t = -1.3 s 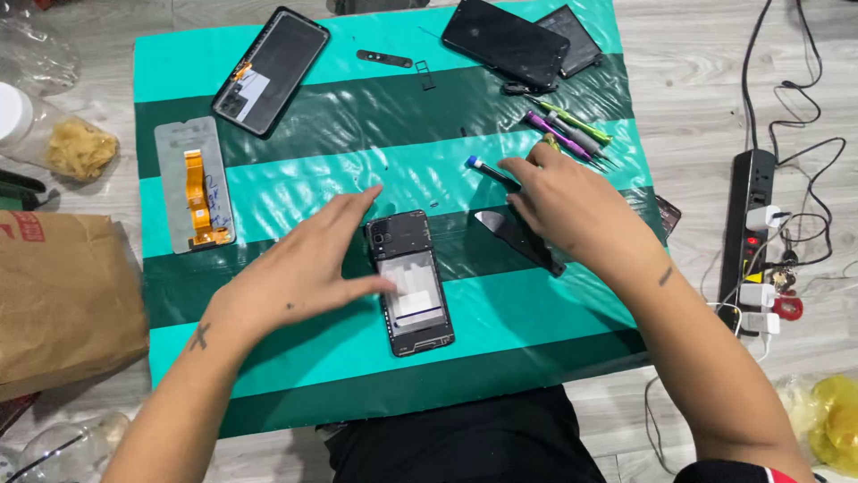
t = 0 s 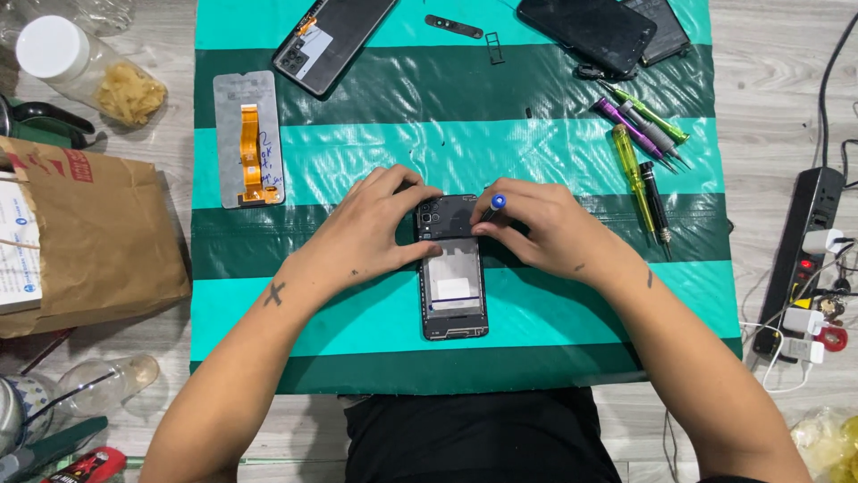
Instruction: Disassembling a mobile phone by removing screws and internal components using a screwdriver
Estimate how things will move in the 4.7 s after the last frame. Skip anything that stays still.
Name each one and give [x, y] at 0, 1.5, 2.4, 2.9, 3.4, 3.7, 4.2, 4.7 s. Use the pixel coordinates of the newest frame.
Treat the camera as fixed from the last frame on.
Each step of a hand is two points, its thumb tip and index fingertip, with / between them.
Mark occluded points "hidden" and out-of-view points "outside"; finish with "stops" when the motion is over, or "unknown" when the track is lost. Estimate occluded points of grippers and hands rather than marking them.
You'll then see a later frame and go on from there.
black screwdriver with blue cap: [488, 213] [461, 213] [480, 211] [479, 212] [476, 217] [470, 218] [462, 218] hidden
left hand: [434, 252]/[434, 199] [435, 255]/[431, 196] [412, 268]/[415, 198] [414, 268]/[417, 198] [414, 266]/[415, 198] [431, 268]/[431, 196] [451, 232]/[473, 166] [490, 237]/[456, 125]
right hand: [478, 221]/[476, 219] [469, 232]/[451, 209] [473, 218]/[473, 189] [471, 220]/[472, 191] [464, 228]/[464, 202] [465, 221]/[458, 217] [461, 220]/[460, 216] [462, 229]/[457, 220]

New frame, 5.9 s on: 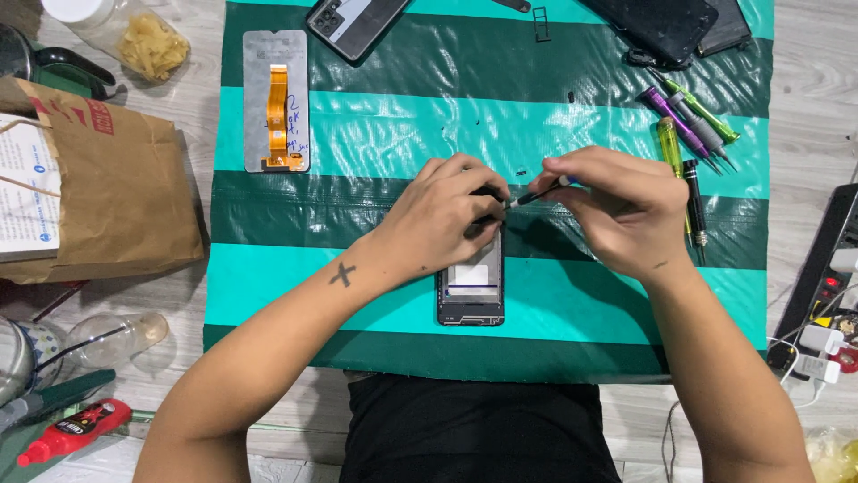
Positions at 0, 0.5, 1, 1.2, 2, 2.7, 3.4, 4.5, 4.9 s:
black screwdriver with blue cap: [534, 195] [534, 187] [539, 185] [537, 186] [540, 186] [531, 191] [513, 194] [483, 203] [494, 206]
left hand: [494, 227]/[494, 220] [489, 213]/[487, 208] [491, 224]/[491, 220] [492, 219]/[488, 216] [495, 203]/[496, 214] [438, 128]/[442, 131] [463, 220]/[467, 194] [415, 136]/[433, 135] [422, 118]/[418, 125]
right hand: [545, 187]/[545, 166] [547, 178]/[551, 155] [545, 177]/[547, 161] [545, 177]/[547, 161] [546, 175]/[547, 162] [538, 185]/[536, 171] [512, 187]/[524, 182] [489, 197]/[480, 194] [485, 205]/[484, 192]

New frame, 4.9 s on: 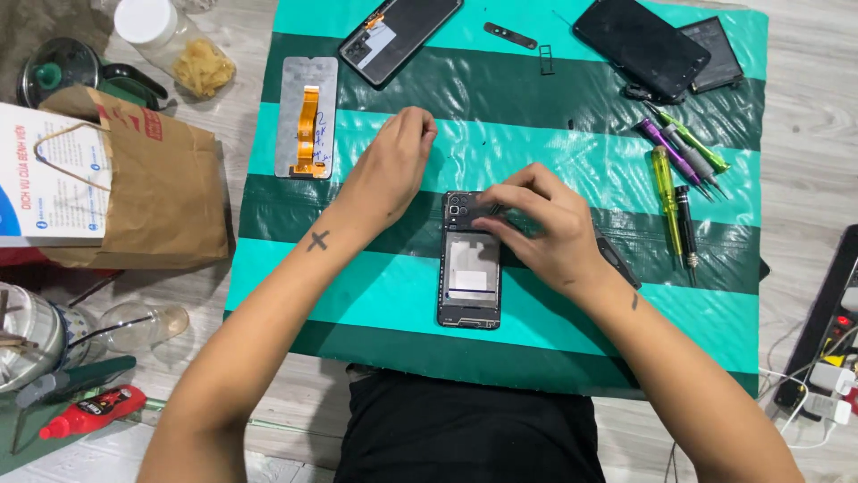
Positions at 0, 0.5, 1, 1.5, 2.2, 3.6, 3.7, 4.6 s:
black screwdriver with blue cap: [488, 211] [496, 205] [491, 206] [491, 206] [492, 207] [510, 183] stops
left hand: [430, 133]/[427, 139] [489, 85]/[479, 85] [465, 213]/[520, 155] [505, 231]/[518, 161] [475, 229]/[480, 217] [475, 226]/[473, 217] [476, 226]/[473, 215] [436, 137]/[439, 139]
right hand: [481, 210]/[479, 197] [498, 213]/[479, 187] [488, 205]/[478, 192] [488, 200]/[483, 191] [489, 211]/[480, 192] [514, 171]/[507, 154] [514, 171]/[507, 153] [502, 181]/[501, 168]

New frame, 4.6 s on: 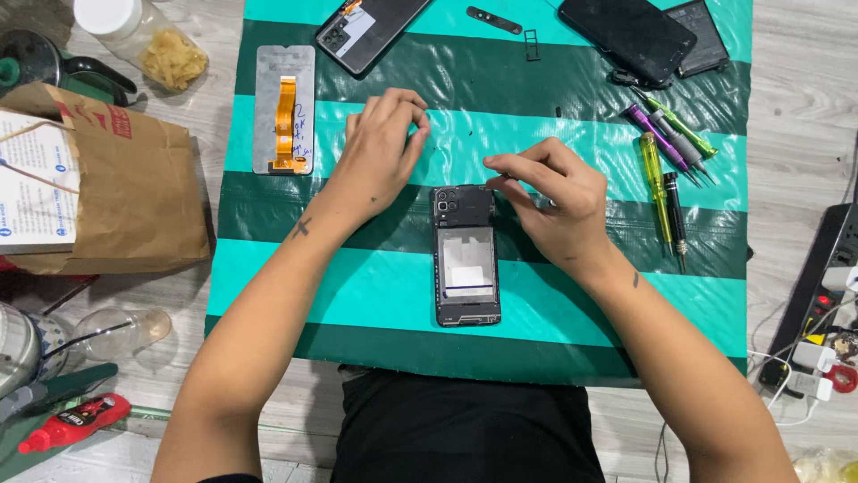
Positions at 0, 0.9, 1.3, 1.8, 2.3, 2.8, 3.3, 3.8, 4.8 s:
black screwdriver with blue cap: [501, 177] [504, 175] [494, 176] [501, 182] [500, 182] [497, 180] [499, 179] [464, 209] hidden
left hand: [423, 131]/[426, 133] [422, 138]/[430, 134] [481, 239]/[474, 184] [485, 197]/[504, 120] [507, 197]/[511, 111] [481, 199]/[500, 111] [428, 228]/[445, 194] [442, 232]/[437, 205] [444, 231]/[445, 221]
right hand: [493, 176]/[491, 162] [484, 177]/[491, 158] [499, 165]/[481, 154] [508, 176]/[486, 166] [497, 176]/[485, 170] [500, 178]/[484, 167] [490, 185]/[486, 149] [463, 206]/[454, 192] [457, 212]/[432, 216]

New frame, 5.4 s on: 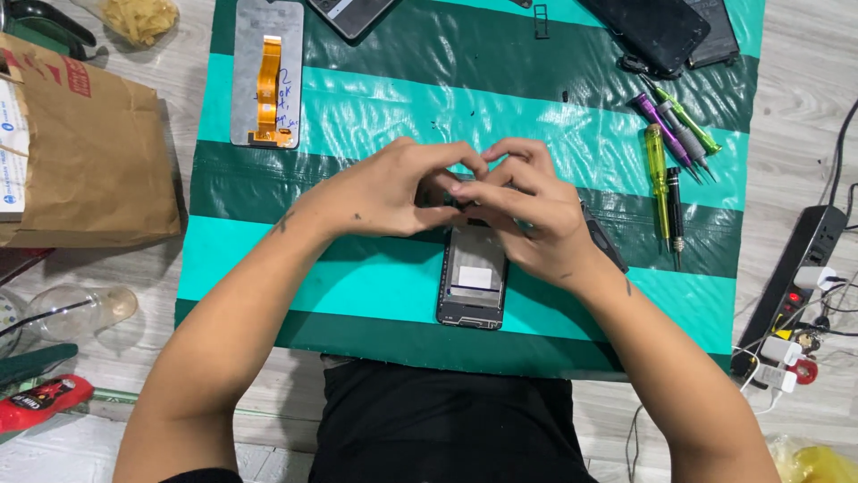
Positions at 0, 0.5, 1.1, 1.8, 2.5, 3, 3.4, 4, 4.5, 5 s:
black screwdriver with blue cap: hidden hidden hidden [492, 195] [477, 201] [498, 190] [517, 180] [543, 166] [513, 159] [491, 165]
left hand: [466, 216]/[480, 188] [438, 216]/[442, 199] [442, 216]/[437, 222] [449, 214]/[437, 215] [437, 223]/[436, 217] [431, 218]/[428, 218] [449, 233]/[438, 214] [429, 141]/[414, 141] [418, 124]/[418, 127] [444, 203]/[441, 184]
right hand: [471, 202]/[457, 192] [466, 202]/[451, 194] [471, 213]/[453, 215] [492, 195]/[493, 176] [476, 203]/[473, 193] [472, 208]/[454, 204] [465, 214]/[443, 216] [546, 163]/[583, 107] [518, 158]/[525, 131] [490, 161]/[499, 152]

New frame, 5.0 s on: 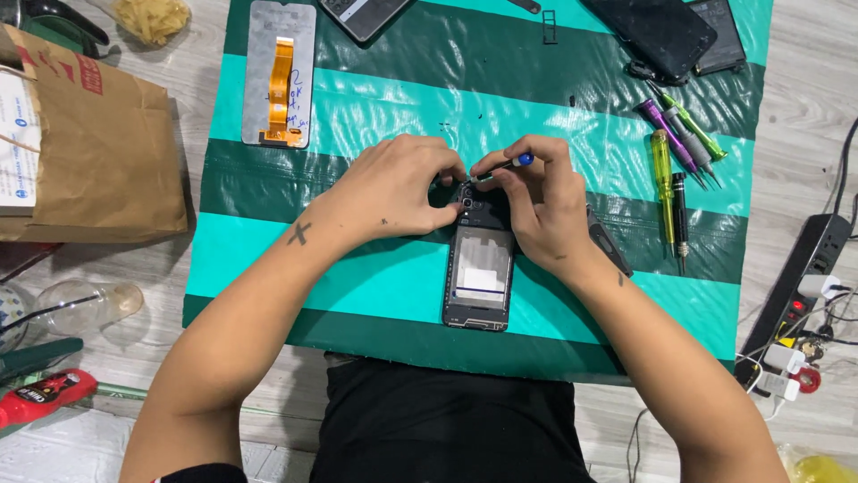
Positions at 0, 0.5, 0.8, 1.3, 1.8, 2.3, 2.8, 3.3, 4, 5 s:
opened black smartphone body: [481, 256] [481, 257] [480, 258] [476, 255] [504, 248] [513, 235] [498, 251] [466, 261] [461, 263] [473, 264]
black screwdriver with blue cap: [500, 168] [495, 171] [492, 173] [472, 177] [474, 176] [476, 174] [478, 172] [485, 162] [479, 167] [516, 171]
left hand: [453, 205]/[449, 186] [453, 207]/[448, 190] [453, 207]/[448, 190] [450, 196]/[492, 117] [471, 181]/[503, 87] [502, 226]/[467, 200] [483, 243]/[487, 182] [472, 189]/[498, 157] [488, 177]/[487, 92] [465, 190]/[469, 172]
right hand: [500, 164]/[509, 155] [491, 167]/[503, 159] [487, 170]/[497, 160] [480, 176]/[468, 155] [487, 169]/[465, 143] [458, 186]/[445, 151] [485, 175]/[458, 149] [492, 164]/[462, 132] [489, 173]/[458, 152] [502, 170]/[487, 145]

